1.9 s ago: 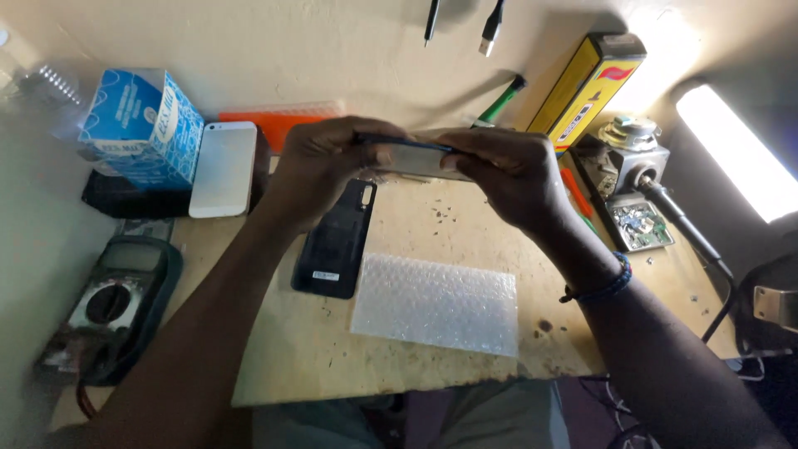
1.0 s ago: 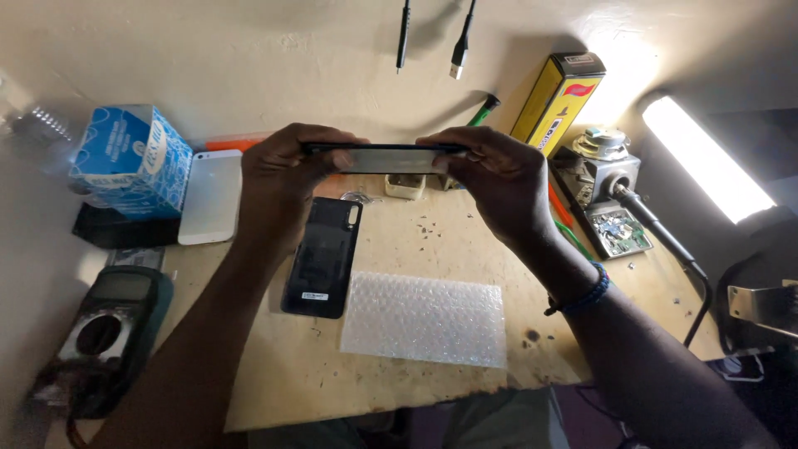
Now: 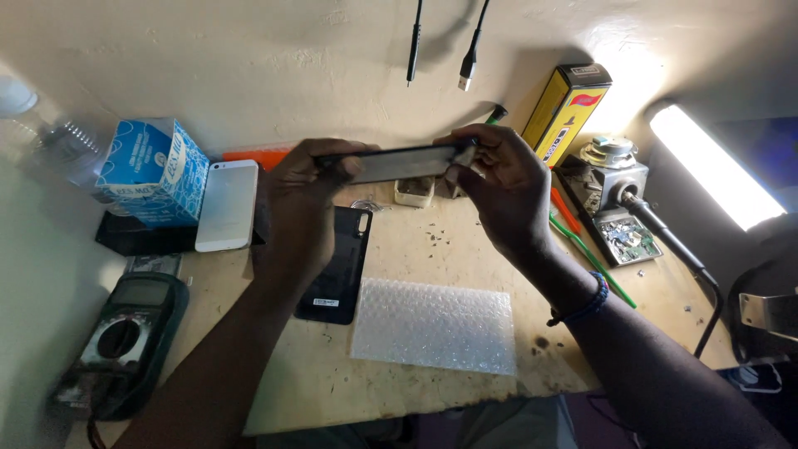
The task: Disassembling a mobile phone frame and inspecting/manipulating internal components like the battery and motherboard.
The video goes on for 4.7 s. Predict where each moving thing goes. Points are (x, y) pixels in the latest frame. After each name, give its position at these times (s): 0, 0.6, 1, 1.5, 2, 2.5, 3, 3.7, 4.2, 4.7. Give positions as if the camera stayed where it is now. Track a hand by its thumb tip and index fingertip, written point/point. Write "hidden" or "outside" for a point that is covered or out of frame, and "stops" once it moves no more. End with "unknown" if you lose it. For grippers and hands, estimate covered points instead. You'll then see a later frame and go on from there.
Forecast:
black smartphone with back cover removed: (394, 163) (395, 157) (405, 140) (404, 160) (395, 164) (418, 196) (417, 204) (417, 203) (414, 200) (416, 187)
left hand: (362, 159)/(359, 147) (350, 151)/(345, 138) (376, 163)/(365, 153) (369, 172)/(367, 161) (357, 151)/(350, 133) (399, 190)/(399, 169) (410, 194)/(408, 179) (413, 194)/(415, 174) (396, 194)/(402, 180) (399, 181)/(401, 173)
right hand: (445, 169)/(452, 134) (453, 166)/(456, 147) (464, 160)/(467, 143) (457, 154)/(454, 138) (439, 175)/(436, 164) (434, 182)/(435, 158) (428, 191)/(427, 177) (435, 185)/(431, 170) (429, 187)/(427, 171) (435, 179)/(435, 170)

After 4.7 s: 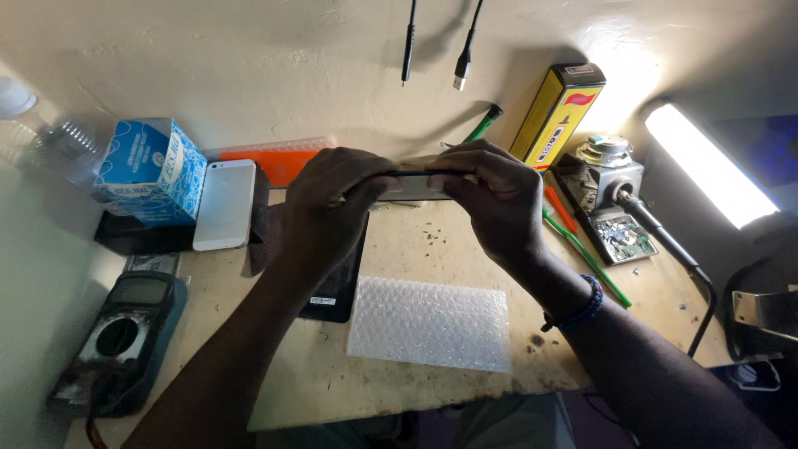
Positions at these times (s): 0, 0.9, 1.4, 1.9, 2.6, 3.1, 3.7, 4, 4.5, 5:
left hand: (395, 180)/(397, 171) (380, 172)/(387, 165) (393, 183)/(395, 178) (399, 185)/(402, 183) (407, 188)/(412, 185) (396, 180)/(401, 182) (396, 177)/(391, 152) (361, 154)/(361, 138) (394, 179)/(391, 169) (403, 184)/(398, 180)
right hand: (431, 177)/(431, 169) (440, 172)/(442, 167) (422, 183)/(424, 170) (424, 186)/(428, 182) (422, 184)/(422, 182) (419, 183)/(416, 171) (445, 165)/(444, 164) (448, 162)/(450, 159) (418, 179)/(418, 174) (423, 188)/(420, 191)

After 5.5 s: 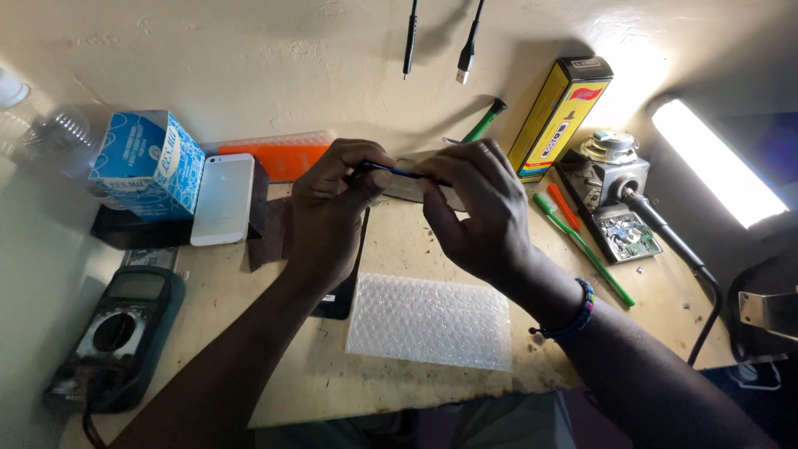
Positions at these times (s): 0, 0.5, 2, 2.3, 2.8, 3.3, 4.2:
black smartphone with back cover removed: (405, 183) (410, 181) (415, 201) (417, 202) (416, 195) (418, 195) (411, 178)
left hand: (392, 174)/(389, 164) (402, 181)/(396, 157) (419, 196)/(408, 167) (423, 194)/(414, 168) (415, 187)/(396, 164) (417, 184)/(400, 161) (399, 182)/(386, 163)
right hand: (423, 174)/(421, 167) (428, 174)/(428, 171) (422, 191)/(422, 172) (428, 184)/(425, 172) (435, 178)/(439, 161) (444, 174)/(444, 163) (444, 175)/(454, 173)

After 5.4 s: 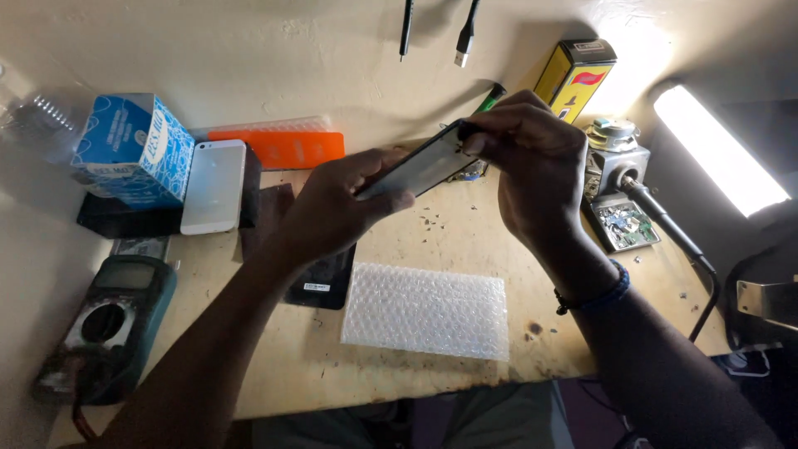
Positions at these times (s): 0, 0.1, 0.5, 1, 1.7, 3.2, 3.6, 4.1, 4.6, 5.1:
black smartphone with back cover removed: (418, 165) (418, 163) (430, 189) (440, 260) (452, 296) (442, 302) stops
green precision screwdriver: (487, 101) (487, 101) (487, 101) (487, 101) (487, 101) (504, 100) (470, 153) (467, 168) (465, 166) (451, 157)
left hand: (411, 198)/(413, 168) (404, 192)/(408, 174) (413, 195)/(432, 177) (404, 312)/(430, 233) (442, 356)/(446, 265) (389, 176)/(388, 179) (386, 186)/(387, 183) (386, 226)/(384, 223) (383, 229)/(381, 226) (401, 206)/(398, 196)
right hand: (456, 136)/(465, 121) (463, 140)/(468, 123) (494, 146)/(460, 138) (459, 235)/(446, 220) (480, 255)/(472, 253) (540, 62)/(551, 33) (465, 148)/(477, 126) (461, 152)/(470, 143) stops

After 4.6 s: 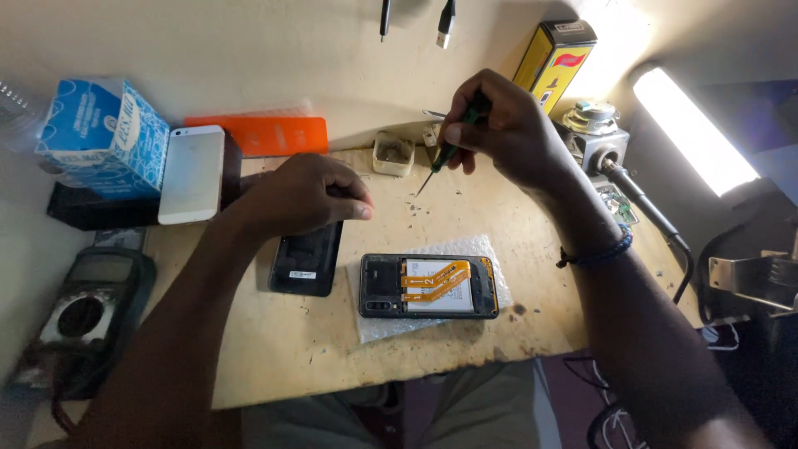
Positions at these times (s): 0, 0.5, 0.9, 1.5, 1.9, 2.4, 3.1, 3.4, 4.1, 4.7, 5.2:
green precision screwdriver: (448, 147) (433, 137) (434, 136) (433, 140) (432, 140) (432, 149) (413, 209) (411, 212) (399, 233) (402, 231) (404, 219)
left hand: (368, 214)/(366, 211) (386, 191)/(383, 181) (381, 180)/(384, 170) (383, 181)/(383, 174) (384, 184)/(383, 177) (370, 208)/(372, 200) (378, 258)/(386, 257) (375, 258)/(384, 256) (356, 271)/(382, 256) stops
right hand: (443, 134)/(457, 120) (441, 130)/(454, 119) (444, 126)/(457, 116) (441, 131)/(454, 121) (441, 131)/(452, 122) (436, 143)/(448, 120) (401, 205)/(389, 183) (397, 210)/(383, 191) (398, 218)/(376, 223) (401, 218)/(396, 225) (403, 234)/(373, 209)

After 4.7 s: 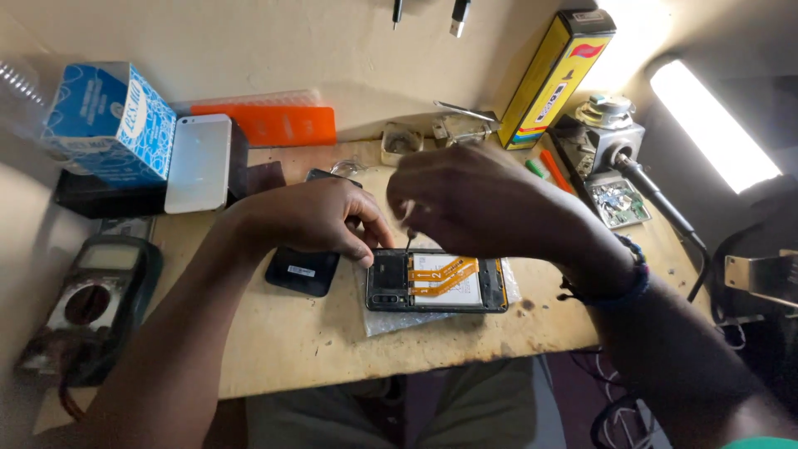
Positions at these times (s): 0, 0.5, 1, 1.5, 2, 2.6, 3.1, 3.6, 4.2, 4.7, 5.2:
black smartphone with back cover removed: (436, 281) (435, 281) (435, 281) (436, 282) (436, 280) (435, 280) (437, 278) (436, 259) stops
green precision screwdriver: (410, 224) (413, 213) (413, 209) (415, 212) (412, 201) (436, 170) (440, 155) (424, 161) stops
left hand: (363, 265)/(389, 251) (365, 265)/(391, 252) (364, 265)/(386, 255) (364, 267)/(386, 254) (362, 269)/(386, 255) (371, 292)/(382, 246) (368, 320)/(383, 245) (366, 279)/(371, 226) stops
right hand: (411, 212)/(405, 218) (412, 228)/(382, 202) (390, 212)/(389, 192) (413, 222)/(385, 206) (403, 218)/(383, 181) (424, 184)/(419, 163) (427, 165)/(426, 144) (408, 165)/(423, 148) (402, 170)/(415, 152) stops

